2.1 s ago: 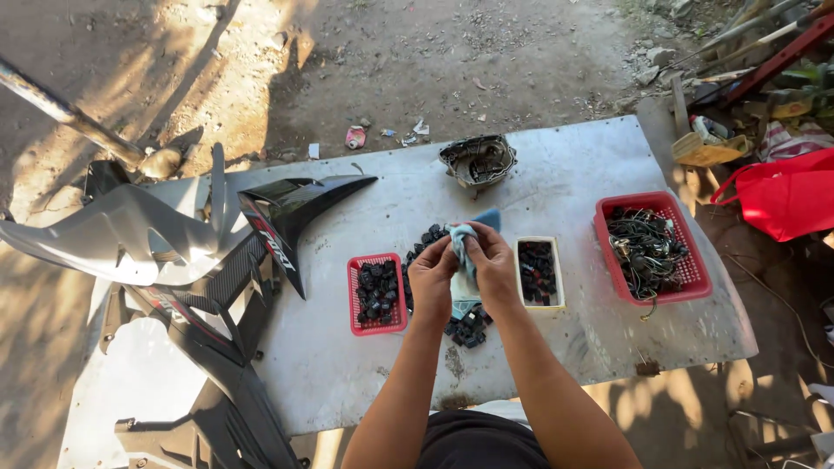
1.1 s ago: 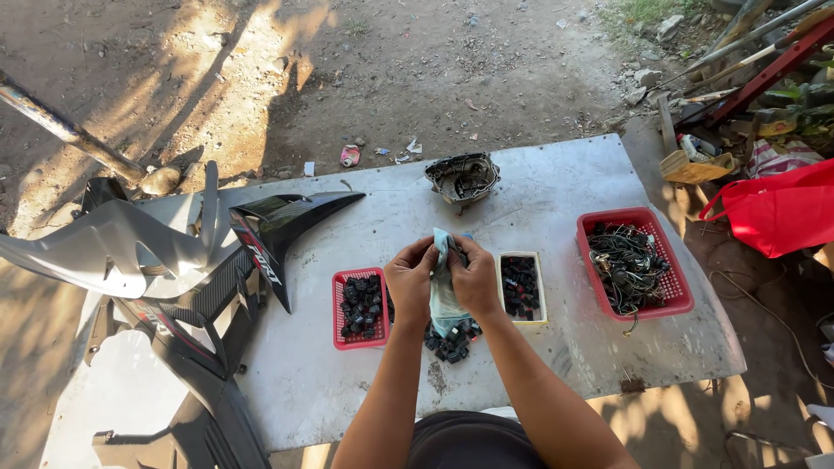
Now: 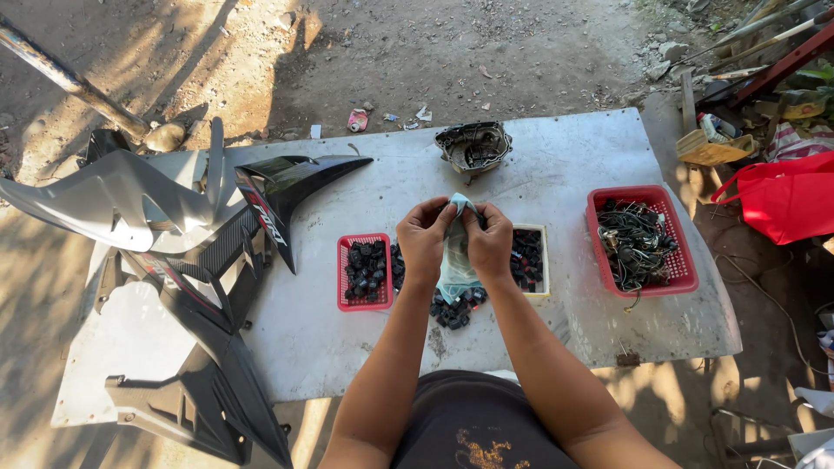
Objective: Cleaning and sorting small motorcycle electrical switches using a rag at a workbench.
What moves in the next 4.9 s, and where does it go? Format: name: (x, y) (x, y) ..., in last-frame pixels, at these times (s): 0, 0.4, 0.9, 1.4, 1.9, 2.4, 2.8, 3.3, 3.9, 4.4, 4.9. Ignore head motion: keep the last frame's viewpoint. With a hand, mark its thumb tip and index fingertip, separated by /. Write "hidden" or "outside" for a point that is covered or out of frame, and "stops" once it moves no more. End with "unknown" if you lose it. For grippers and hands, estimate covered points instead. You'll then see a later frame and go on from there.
light blue rag: (456, 254) (454, 255) (456, 254) (455, 267) (452, 257) (467, 242) (454, 236) (439, 248) (460, 245) (479, 263) (489, 261)
small black switch: hidden hidden hidden hidden hidden (426, 207) (433, 208) (443, 209) (456, 211) hidden hidden
left hand: (455, 205)/(446, 199) (452, 204)/(445, 200) (454, 208)/(448, 200) (455, 218)/(454, 212) (450, 208)/(444, 203) (424, 202)/(417, 197) (446, 208)/(440, 203) (438, 203)/(434, 199) (454, 206)/(448, 202) (477, 218)/(471, 211) (495, 224)/(488, 217)
right hand: (466, 203)/(461, 212) (465, 203)/(456, 205) (466, 204)/(458, 200) (465, 205)/(457, 218) (456, 216)/(449, 200) (487, 197)/(492, 191) (455, 210)/(448, 186) (447, 200)/(444, 196) (480, 195)/(472, 204) (484, 231)/(478, 228) (504, 221)/(491, 217)

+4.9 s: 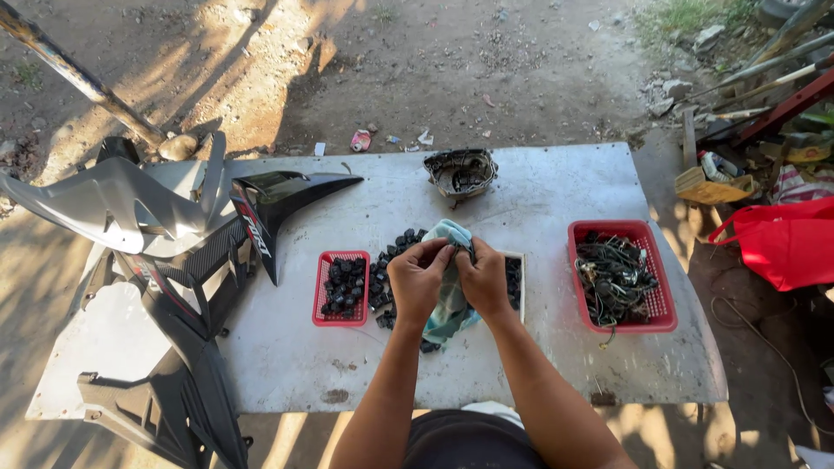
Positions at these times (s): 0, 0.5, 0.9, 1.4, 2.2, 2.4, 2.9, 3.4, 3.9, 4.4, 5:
light blue rag: (448, 284) (436, 280) (404, 268) (392, 257) (400, 256) (409, 255) (396, 255) (396, 265) (395, 264) stops
left hand: (449, 247)/(445, 240) (431, 248)/(426, 237) (403, 246)/(393, 229) (386, 240)/(380, 229) (401, 229)/(396, 220) (409, 230)/(405, 226) (397, 225)/(397, 224) (397, 229)/(396, 230) (400, 231)/(397, 231) (392, 224)/(391, 224) (385, 221)/(386, 224)
right hand: (464, 246)/(455, 241) (446, 257)/(438, 250) (418, 243)/(411, 245) (400, 239)/(398, 242) (418, 236)/(417, 237) (427, 231)/(430, 224) (412, 229)/(412, 245) (413, 238)/(412, 247) (415, 238)/(412, 244) (409, 230)/(405, 241) (405, 231)/(404, 244)

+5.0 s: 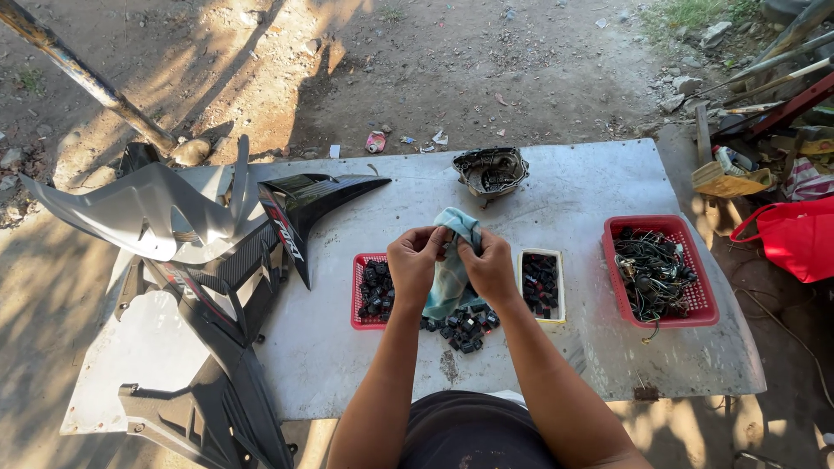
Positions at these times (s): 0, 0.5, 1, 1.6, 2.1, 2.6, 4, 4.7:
light blue rag: (450, 267) (457, 274) (457, 255) (457, 270) (460, 276) (458, 257) (463, 274) (470, 276)
left hand: (444, 228)/(442, 230) (454, 233)/(451, 235) (455, 235)/(452, 235) (457, 238)/(455, 239) (458, 237)/(454, 234) (457, 235)/(455, 232) (462, 235)/(460, 231) (481, 243)/(479, 237)
right hand: (464, 237)/(462, 250) (468, 237)/(466, 248) (470, 240)/(468, 229) (470, 241)/(469, 248) (470, 227)/(464, 249) (464, 230)/(455, 259) (469, 222)/(461, 246) (478, 225)/(467, 252)

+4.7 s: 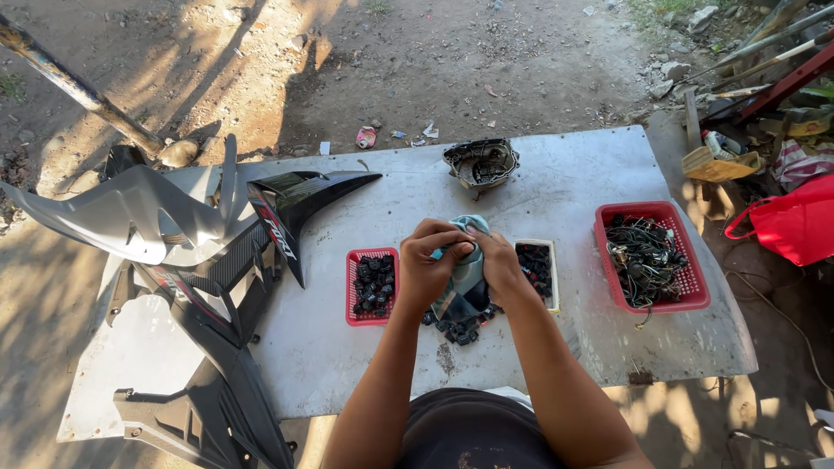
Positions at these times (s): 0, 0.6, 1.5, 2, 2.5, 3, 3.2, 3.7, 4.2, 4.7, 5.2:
light blue rag: (464, 274) (466, 275) (460, 274) (461, 249) (463, 258) (461, 265) (458, 277) (451, 265) (475, 258) (473, 271) (465, 256)
left hand: (474, 240)/(472, 234) (464, 229)/(467, 226) (458, 239)/(459, 229) (454, 231)/(453, 230) (435, 220)/(438, 254) (455, 234)/(452, 267) (441, 234)/(446, 267) (438, 229)/(443, 262) (438, 225)/(441, 260) (456, 219)/(461, 257) (453, 221)/(449, 241)
right hand: (471, 222)/(460, 249) (475, 221)/(473, 240) (471, 227)/(462, 238) (462, 237)/(457, 233) (479, 224)/(461, 229) (472, 222)/(458, 226) (459, 232)/(444, 229) (458, 222)/(447, 235) (517, 203)/(498, 211) (476, 217)/(462, 219) (492, 212)/(489, 199)

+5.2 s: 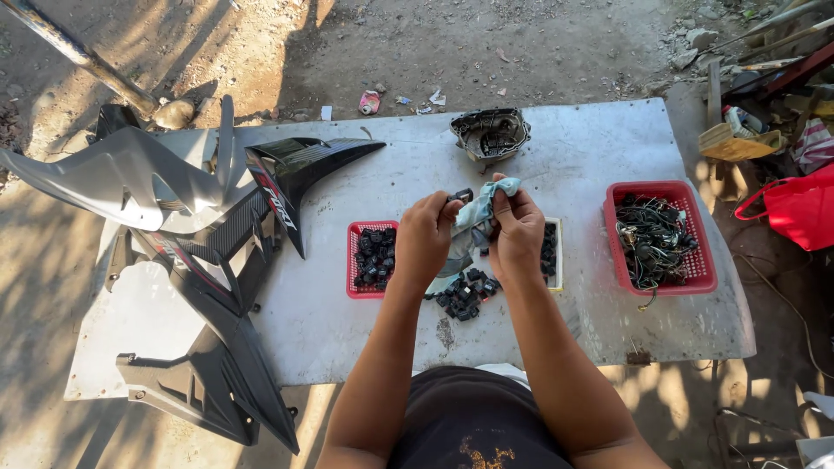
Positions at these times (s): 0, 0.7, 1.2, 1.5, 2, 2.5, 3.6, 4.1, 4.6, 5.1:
light blue rag: (469, 234) (468, 225) (468, 231) (471, 222) (468, 239) (471, 227) (463, 286) (464, 256) (467, 257) (458, 251)
left hand: (458, 198)/(453, 218) (465, 213)/(459, 216) (460, 206)/(459, 197) (459, 205)/(461, 190) (465, 206)/(468, 188) (452, 198)/(453, 201) (453, 218)/(462, 197) (466, 209)/(456, 191) (451, 200)/(446, 227) (452, 198)/(451, 222)
right hand: (499, 190)/(496, 175) (489, 207)/(476, 215) (500, 196)/(488, 191) (505, 194)/(492, 191) (484, 197)/(476, 204) (505, 191)/(497, 204) (475, 213)/(460, 238) (483, 207)/(472, 233) (501, 193)/(481, 205) (466, 203)/(457, 232)

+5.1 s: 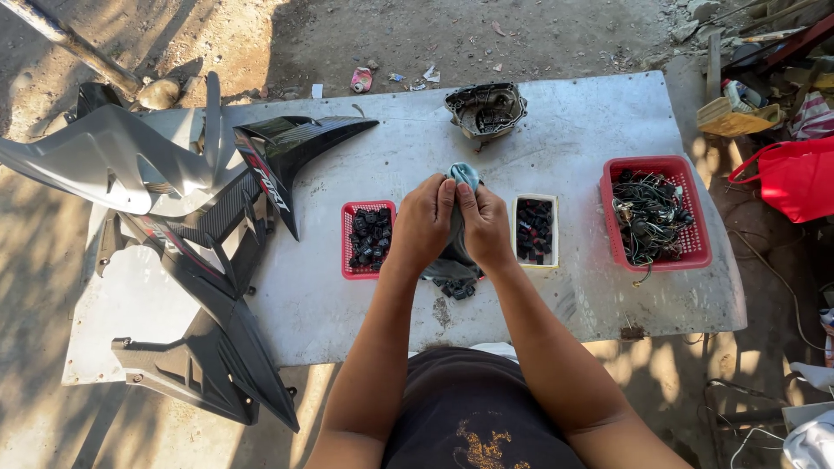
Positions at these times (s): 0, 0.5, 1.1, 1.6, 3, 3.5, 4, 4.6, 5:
light blue rag: (455, 232) (453, 239) (449, 235) (450, 199) (467, 226) (464, 240) (466, 221) (465, 207) (459, 233)
left hand: (449, 177)/(448, 203) (448, 184)/(445, 209) (445, 184)/(441, 212) (444, 181)/(440, 203) (436, 183)/(435, 212) (450, 187)/(447, 212) (458, 190)/(454, 206) (458, 191)/(456, 179) (461, 189)/(459, 178)
right hand: (464, 183)/(454, 212) (466, 187)/(455, 213) (475, 193)/(450, 179) (483, 179)/(462, 185) (498, 169)/(486, 198) (454, 172)/(458, 194) (473, 177)/(464, 203) (473, 176)/(462, 188) (485, 183)/(474, 201)

